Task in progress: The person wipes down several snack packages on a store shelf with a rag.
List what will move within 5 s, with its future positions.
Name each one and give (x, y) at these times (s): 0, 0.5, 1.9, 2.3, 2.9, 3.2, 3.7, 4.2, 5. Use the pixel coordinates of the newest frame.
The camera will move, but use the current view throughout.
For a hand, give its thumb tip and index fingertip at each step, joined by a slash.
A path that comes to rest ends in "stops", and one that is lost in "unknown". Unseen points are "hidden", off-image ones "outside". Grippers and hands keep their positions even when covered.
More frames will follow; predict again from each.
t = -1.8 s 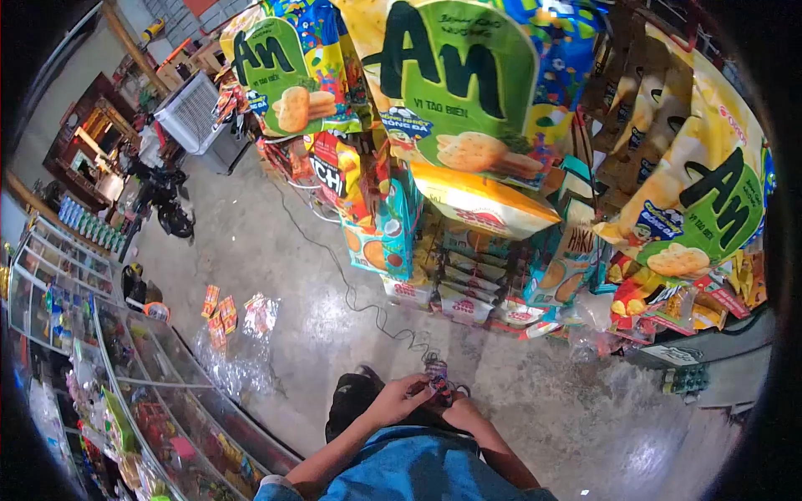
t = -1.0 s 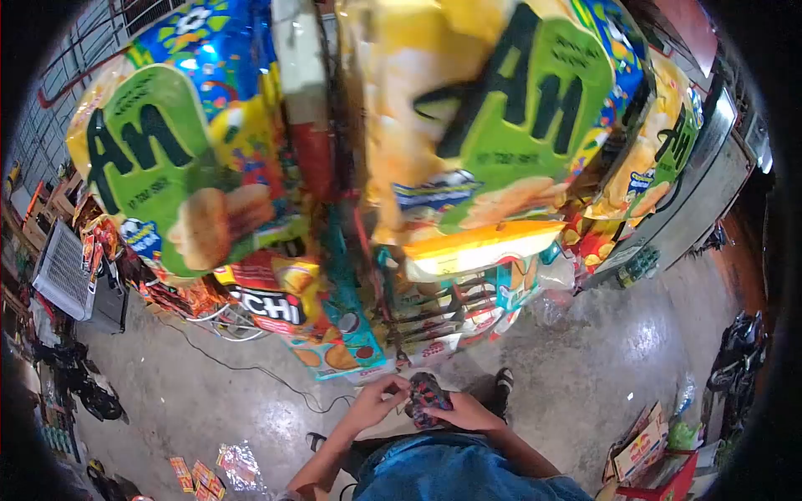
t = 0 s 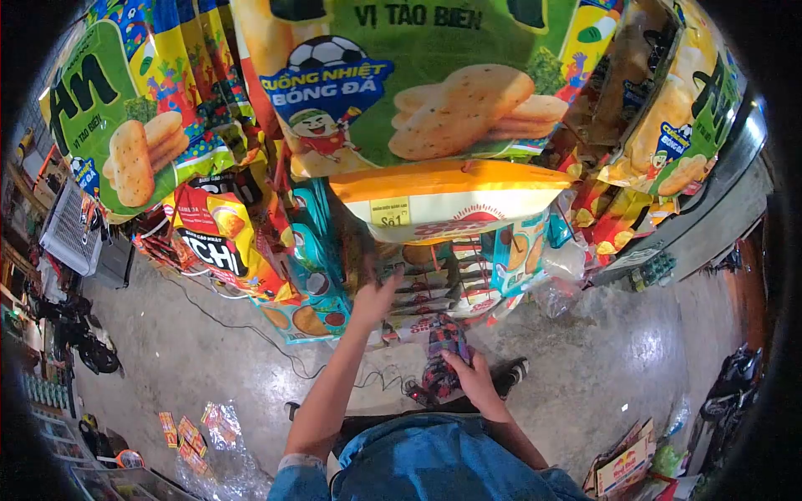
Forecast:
dark multicolored checkered rag: (445, 359) (462, 363) (470, 309) (502, 284) (531, 345) (493, 311) (496, 325) (553, 345) (503, 351)
teal and cream Haku snack bag: (411, 261) (416, 265) (415, 340) (424, 334) (447, 351) (467, 358) (476, 359) (476, 368) (472, 391)
left hand: (397, 274)/(389, 259) (408, 251)/(387, 234) (411, 387)/(400, 351) (413, 383)/(403, 351) (424, 389)/(424, 352) (446, 387)/(436, 366) (463, 374)/(454, 339) (458, 384)/(449, 347) (455, 409)/(450, 373)
right hand: (445, 354)/(446, 350) (467, 359)/(464, 357) (471, 314)/(470, 287) (505, 271)/(513, 252) (518, 359)/(525, 340) (482, 353)/(494, 326) (482, 378)/(502, 365) (518, 372)/(529, 371) (490, 390)/(501, 375)

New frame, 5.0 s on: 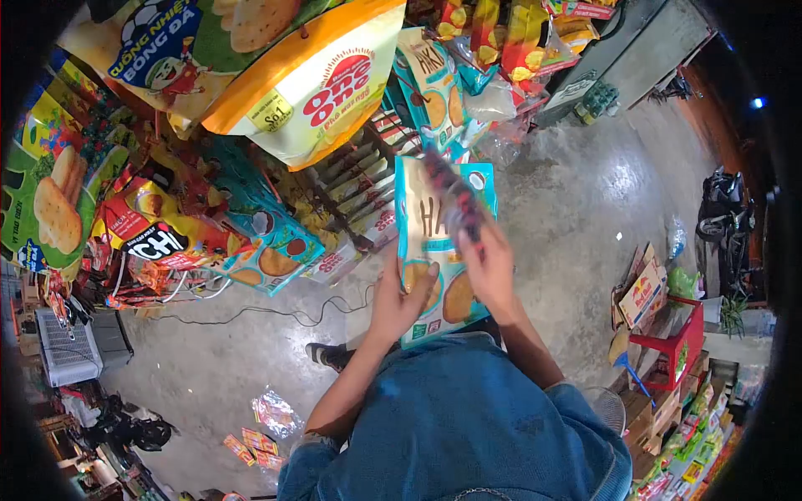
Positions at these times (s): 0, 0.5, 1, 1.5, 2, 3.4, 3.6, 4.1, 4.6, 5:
dark multicolored checkered rag: (454, 197) (426, 228) (392, 278) (407, 260) (458, 208) (511, 221) (508, 216) (497, 202) (480, 180) (445, 219)
teal and cream Haku snack bag: (442, 248) (428, 251) (409, 232) (425, 225) (444, 247) (448, 260) (463, 250) (481, 250) (456, 231) (428, 212)
left hand: (434, 272)/(413, 240) (413, 274)/(391, 241) (398, 271)/(387, 243) (403, 264)/(379, 228) (427, 263)/(412, 242) (416, 270)/(409, 247) (429, 255)/(406, 223) (466, 251)/(467, 227) (454, 257)/(452, 243) (402, 217)/(418, 204)
right hand: (459, 240)/(464, 221) (446, 255)/(449, 231) (428, 301)/(419, 269) (433, 309)/(432, 285) (462, 266)/(453, 233) (513, 202)/(494, 192) (527, 228)/(492, 210) (515, 230)/(516, 204) (475, 256)/(474, 219) (455, 283)/(442, 262)

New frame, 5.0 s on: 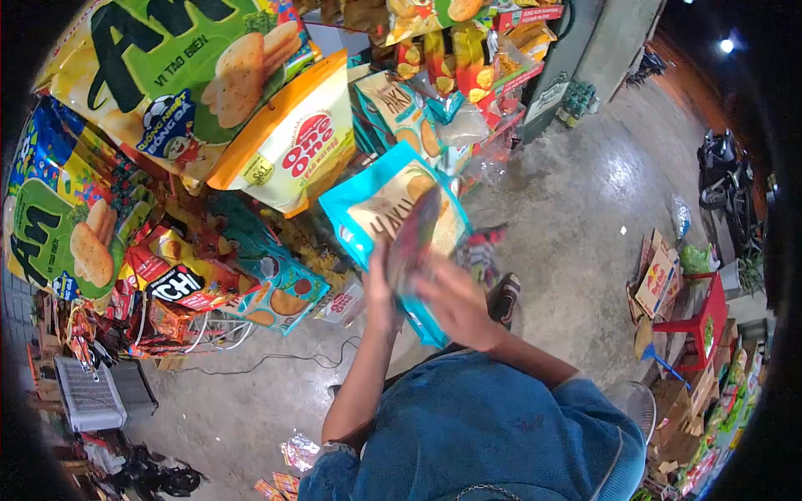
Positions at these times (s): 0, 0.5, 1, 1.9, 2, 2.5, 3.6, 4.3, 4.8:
dark multicolored checkered rag: (416, 238) (469, 193) (427, 281) (442, 281) (444, 281) (449, 280) (431, 260) stops
teal and cream Haku snack bag: (403, 235) (445, 279) (407, 258) (399, 285) (404, 292) (401, 279) (390, 261) (387, 261) (378, 250)
left hand: (378, 242)/(396, 231) (420, 258)/(430, 259) (421, 286)/(404, 265) (338, 267)/(339, 257) (356, 277)/(361, 272) (357, 257)/(361, 261) (351, 234)/(353, 241) (352, 233)/(353, 239) (351, 249)/(342, 245)
right hand: (435, 293)/(418, 275) (479, 250)/(469, 226) (406, 283)/(419, 258) (420, 226)/(413, 235) (419, 241)/(414, 247) (403, 236)/(402, 239) (394, 214)/(397, 219) stops

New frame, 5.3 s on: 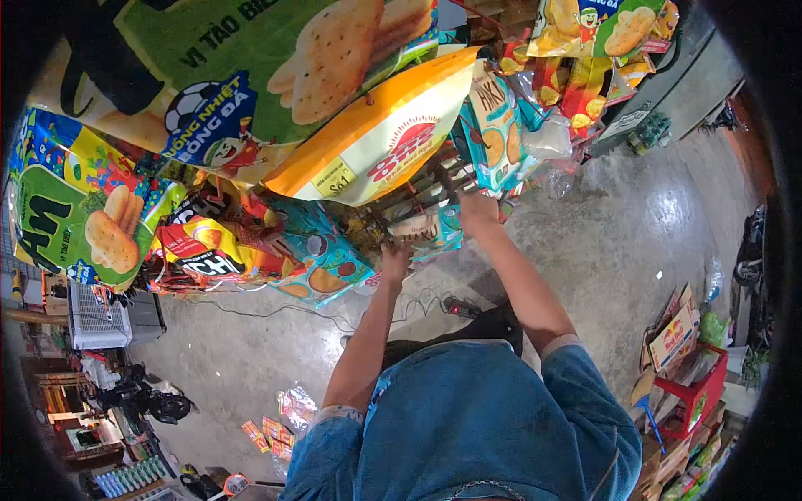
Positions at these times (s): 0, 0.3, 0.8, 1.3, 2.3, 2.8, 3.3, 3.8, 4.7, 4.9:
dark multicolored checkered rag: hidden hidden hidden hidden (430, 261) (447, 283) (467, 271) (430, 231) (484, 240) (454, 233)
teal and cream Haku snack bag: (429, 234) (425, 234) (416, 215) (411, 224) hidden hidden hidden hidden (426, 181) (426, 181)
teal and cream Haku snack bag: hidden hidden hidden hidden hidden hidden hidden (405, 191) (423, 247) (416, 237)
left hand: (406, 239)/(397, 236) (412, 237)/(401, 234) (398, 247)/(377, 238) (408, 256)/(404, 249) (362, 181)/(346, 173) (376, 184)/(367, 176) (400, 221)/(397, 219) (405, 219)/(404, 191) (381, 228)/(402, 224) (417, 248)/(428, 234)
right hand: (460, 212)/(462, 191) (440, 220)/(442, 207) (414, 179)/(414, 167) (413, 172)/(416, 161) (415, 218)/(411, 192) (435, 246)/(427, 223) (463, 227)/(459, 209) (422, 180)/(413, 164) (493, 176)/(489, 160) (434, 266)/(438, 220)

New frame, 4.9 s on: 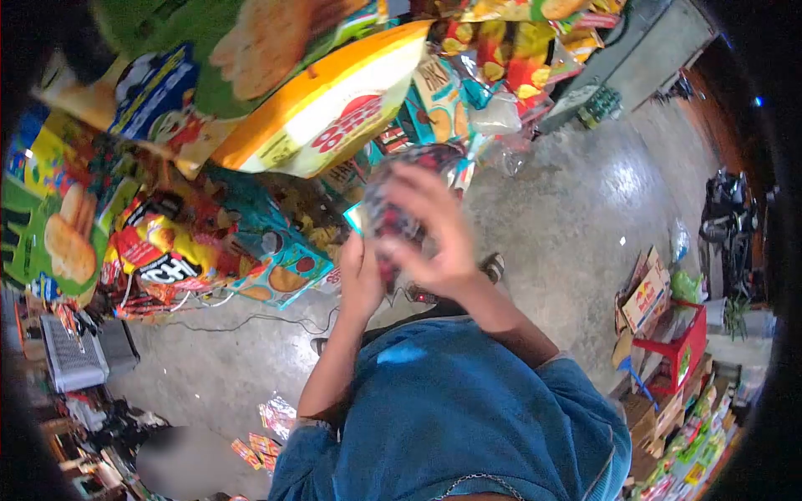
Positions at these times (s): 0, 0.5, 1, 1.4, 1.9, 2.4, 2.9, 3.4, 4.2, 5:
dark multicolored checkered rag: (407, 200) (471, 150) (494, 170) (517, 182) (474, 245) (443, 259) (551, 181) (563, 239) (542, 233) (518, 203)
teal and cream Haku snack bag: (370, 215) (423, 224) (428, 225) (445, 188) (462, 165) (428, 143) (454, 139) (499, 171) (440, 173) (477, 148)
left hand: (372, 226)/(382, 213) (393, 201)/(410, 193) (392, 187)/(413, 182) (389, 166)/(412, 157) (375, 168)/(402, 136) (312, 134)/(355, 93) (299, 122)/(330, 80) (468, 156)/(382, 131) (369, 151)/(412, 128) (403, 140)/(415, 150)
right hand: (391, 237)/(390, 189) (434, 201)/(443, 163) (446, 212)/(444, 190) (495, 186)/(523, 138) (480, 221)/(498, 177) (437, 232)/(443, 201) (579, 158)/(574, 139) (551, 214)/(573, 209) (573, 221)/(578, 183) (435, 246)/(421, 216)

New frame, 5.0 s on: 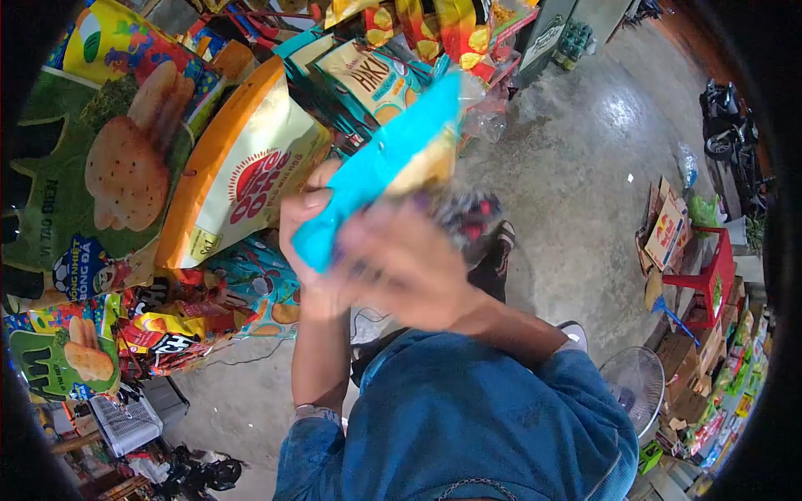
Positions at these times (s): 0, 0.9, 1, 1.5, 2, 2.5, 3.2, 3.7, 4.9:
dark multicolored checkered rag: (454, 219) (425, 161) (421, 149) (409, 259) (403, 300) hidden hidden hidden (420, 231)
teal and cream Haku snack bag: (391, 169) (375, 223) (382, 226) (368, 201) (385, 200) (402, 272) (367, 238) (380, 262) (344, 229)
left hand: (304, 194)/(321, 198) (322, 224)/(347, 233) (345, 227)/(362, 235) (310, 216)/(328, 220) (302, 203)/(340, 197) (372, 255)/(397, 262) (362, 269)/(341, 256) (317, 242)/(320, 251) (323, 244)/(315, 247)
right hand: (370, 291)/(338, 273) (426, 193)/(426, 124) (433, 172)/(426, 95) (399, 218)/(378, 200) (409, 242)/(391, 227) (426, 226)/(413, 205) (415, 258)/(399, 237) (380, 202)/(379, 211) (374, 227)/(382, 207)

